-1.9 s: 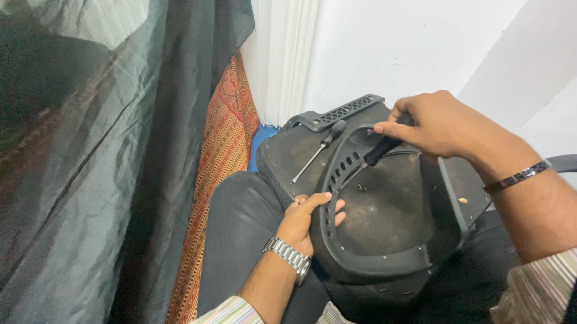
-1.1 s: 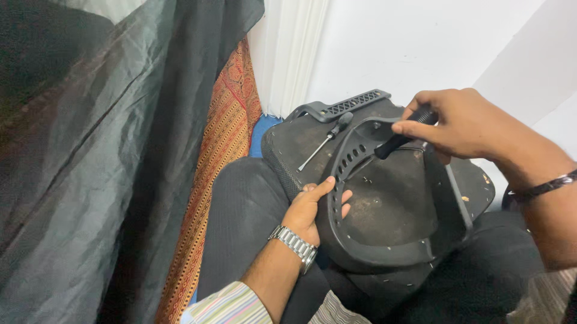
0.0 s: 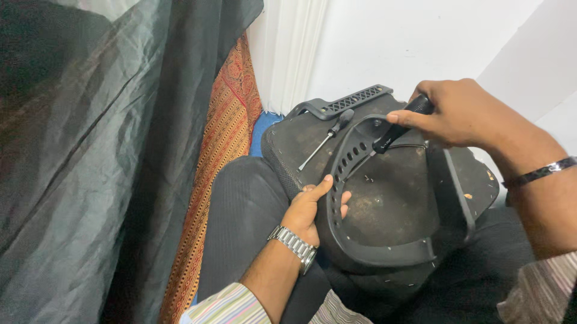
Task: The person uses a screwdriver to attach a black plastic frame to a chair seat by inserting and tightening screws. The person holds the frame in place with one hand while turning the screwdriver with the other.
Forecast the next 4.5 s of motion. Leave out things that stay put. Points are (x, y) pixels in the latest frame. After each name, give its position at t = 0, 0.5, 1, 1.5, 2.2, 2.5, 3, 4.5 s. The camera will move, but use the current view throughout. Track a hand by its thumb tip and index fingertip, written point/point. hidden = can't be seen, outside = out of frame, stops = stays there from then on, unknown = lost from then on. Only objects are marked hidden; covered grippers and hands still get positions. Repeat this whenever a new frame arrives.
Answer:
screwdriver with ribbed black handle: (384, 142) (396, 147) (392, 147) (433, 124) (377, 187) (399, 218) (399, 171) (408, 194)
black plastic armrest frame: (395, 192) (400, 190) (399, 194) (406, 194) (412, 183) (413, 191) (410, 192) (406, 195)
small metal screw: hidden hidden hidden hidden hidden hidden (380, 178) (363, 185)
left hand: (330, 176)/(327, 183) (334, 175)/(328, 183) (330, 176)/(328, 186) (340, 183)/(323, 196) (338, 188)/(350, 202) (349, 163)/(356, 171) (356, 176)/(353, 177) (357, 177)/(352, 177)
right hand: (397, 120)/(425, 117) (410, 128)/(434, 126) (408, 134)/(423, 126) (481, 82)/(471, 79) (359, 203)/(364, 203) (393, 245)/(381, 220) (386, 177)/(383, 174) (367, 182)/(372, 188)

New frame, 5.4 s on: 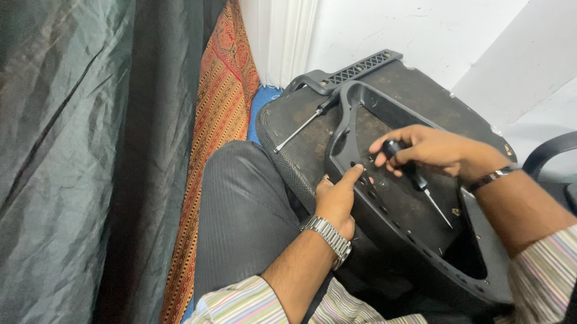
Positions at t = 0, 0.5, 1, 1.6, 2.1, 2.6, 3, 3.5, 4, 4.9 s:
screwdriver with ribbed black handle: (415, 176) (413, 116) (406, 115) (398, 115) (401, 117) (404, 124) (406, 122) (402, 119) (406, 125) (401, 126)
left hand: (358, 167)/(350, 168) (355, 167)/(350, 167) (355, 167)/(351, 167) (355, 170)/(349, 170) (355, 170)/(350, 171) (355, 171)/(349, 171) (356, 172)/(351, 172) (355, 172)/(348, 169) (354, 172)/(345, 169) (354, 178)/(343, 174)
right hand: (388, 160)/(371, 152) (434, 80)/(444, 55) (421, 86)/(432, 59) (404, 92)/(421, 66) (405, 93)/(416, 62) (419, 99)/(430, 86) (417, 92)/(431, 78) (412, 97)/(408, 75) (427, 94)/(443, 97) (416, 106)/(419, 101)

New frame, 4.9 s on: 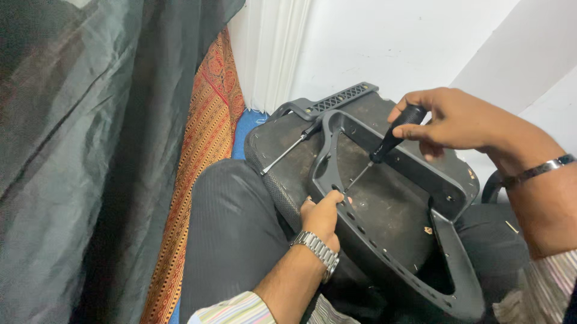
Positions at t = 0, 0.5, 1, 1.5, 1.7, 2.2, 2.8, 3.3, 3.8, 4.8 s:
screwdriver with ribbed black handle: (383, 149) (384, 147) (388, 150) (431, 128) (388, 193) (401, 221) (408, 217) (401, 235) (408, 190) (393, 192)
black plastic armrest frame: (397, 212) (398, 212) (400, 212) (401, 209) (403, 203) (406, 195) (411, 188) (393, 197) (394, 198) (393, 202)
left hand: (340, 196)/(330, 192) (339, 196)/(326, 193) (341, 196)/(328, 191) (341, 190)/(335, 189) (344, 185)/(337, 188) (325, 152)/(303, 141) (297, 165)/(288, 162) (315, 156)/(306, 151) (335, 157)/(345, 178) (329, 164)/(339, 177)
right hand: (396, 133)/(399, 128) (392, 127)/(395, 110) (389, 122)/(408, 125) (406, 109)/(415, 107) (369, 216)/(380, 193) (385, 241)/(384, 216) (390, 237)/(390, 210) (392, 263)/(380, 230) (394, 196)/(391, 196) (355, 170)/(355, 172)

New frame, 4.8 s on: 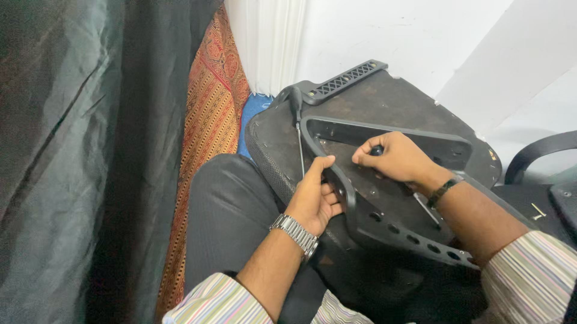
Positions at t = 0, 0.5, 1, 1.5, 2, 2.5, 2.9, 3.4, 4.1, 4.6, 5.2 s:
screwdriver with ribbed black handle: (401, 182) (374, 184) (380, 183) (382, 163) (356, 112) (351, 113) (347, 116) (342, 119) (357, 126) (364, 128) (365, 127)
black plastic armrest frame: (401, 193) (398, 190) (397, 192) (398, 194) (402, 191) (401, 193) (402, 194) (398, 196) (408, 203) stops
small metal screw: (355, 163) (336, 165) (334, 165) (333, 165) (331, 165) (331, 166) hidden hidden hidden hidden hidden
left hand: (330, 157)/(342, 170) (328, 159)/(343, 169) (327, 160)/(344, 173) (323, 156)/(337, 170) (323, 157)/(336, 172) (324, 157)/(338, 171) (325, 160)/(336, 172) (323, 162)/(334, 173) (348, 179)/(357, 190) stops
right hand: (359, 161)/(360, 163) (337, 162)/(338, 169) (336, 167)/(338, 167) (365, 146)/(365, 118) (364, 90)/(378, 52) (360, 91)/(370, 54) (348, 97)/(362, 54) (334, 99)/(346, 67) (348, 102)/(351, 62) (361, 109)/(367, 63) (360, 109)/(366, 71)

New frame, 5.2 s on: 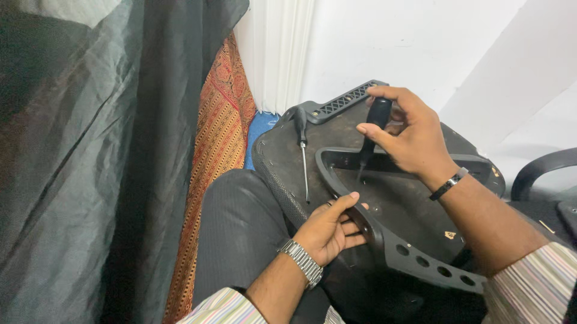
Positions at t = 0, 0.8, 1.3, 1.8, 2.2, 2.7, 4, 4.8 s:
screwdriver with ribbed black handle: (369, 146) (363, 143) (366, 142) (360, 141) (360, 141) (357, 140) (427, 225) (394, 165)
black plastic armrest frame: (416, 221) (413, 220) (413, 218) (413, 218) (412, 215) (415, 215) (435, 207) (420, 184)
left hand: (353, 195)/(363, 205) (349, 192)/(359, 200) (349, 189)/(358, 198) (349, 189)/(356, 200) (348, 188)/(356, 200) (350, 187)/(358, 201) (332, 174)/(350, 187) (323, 176)/(343, 180)
right hand: (364, 128)/(369, 93) (360, 131)/(371, 93) (359, 131)/(374, 94) (353, 135)/(356, 94) (358, 129)/(359, 87) (351, 128)/(361, 88) (427, 257)/(409, 240) (374, 174)/(375, 170)

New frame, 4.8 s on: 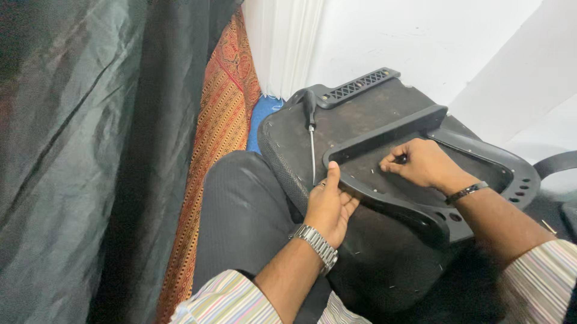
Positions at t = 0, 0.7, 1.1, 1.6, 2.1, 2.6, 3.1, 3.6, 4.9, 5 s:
screwdriver with ribbed black handle: (403, 159) (401, 179) (385, 180) (377, 177) (393, 173) (360, 119) (357, 119) (353, 119) (341, 133) (342, 133)
black plastic armrest frame: (431, 178) (430, 176) (429, 168) (428, 167) (430, 176) (427, 180) (425, 180) (424, 180) (419, 185) (419, 185)
small metal screw: (382, 171) (344, 167) (342, 167) hidden hidden hidden hidden hidden hidden hidden
left hand: (331, 164)/(352, 171) (333, 164)/(352, 171) (333, 163)/(351, 171) (333, 163)/(348, 171) (331, 161)/(349, 168) (324, 161)/(346, 171) (324, 162)/(346, 171) (325, 162)/(346, 169) (323, 164)/(338, 168) (324, 165)/(337, 169)
right hand: (383, 167)/(384, 163) (353, 168)/(350, 167) (343, 165)/(346, 170) (340, 163)/(348, 170) (368, 160)/(358, 142) (366, 92)/(374, 63) (361, 93)/(367, 65) (357, 95)/(361, 67) (335, 126)/(337, 109) (330, 127)/(353, 100)

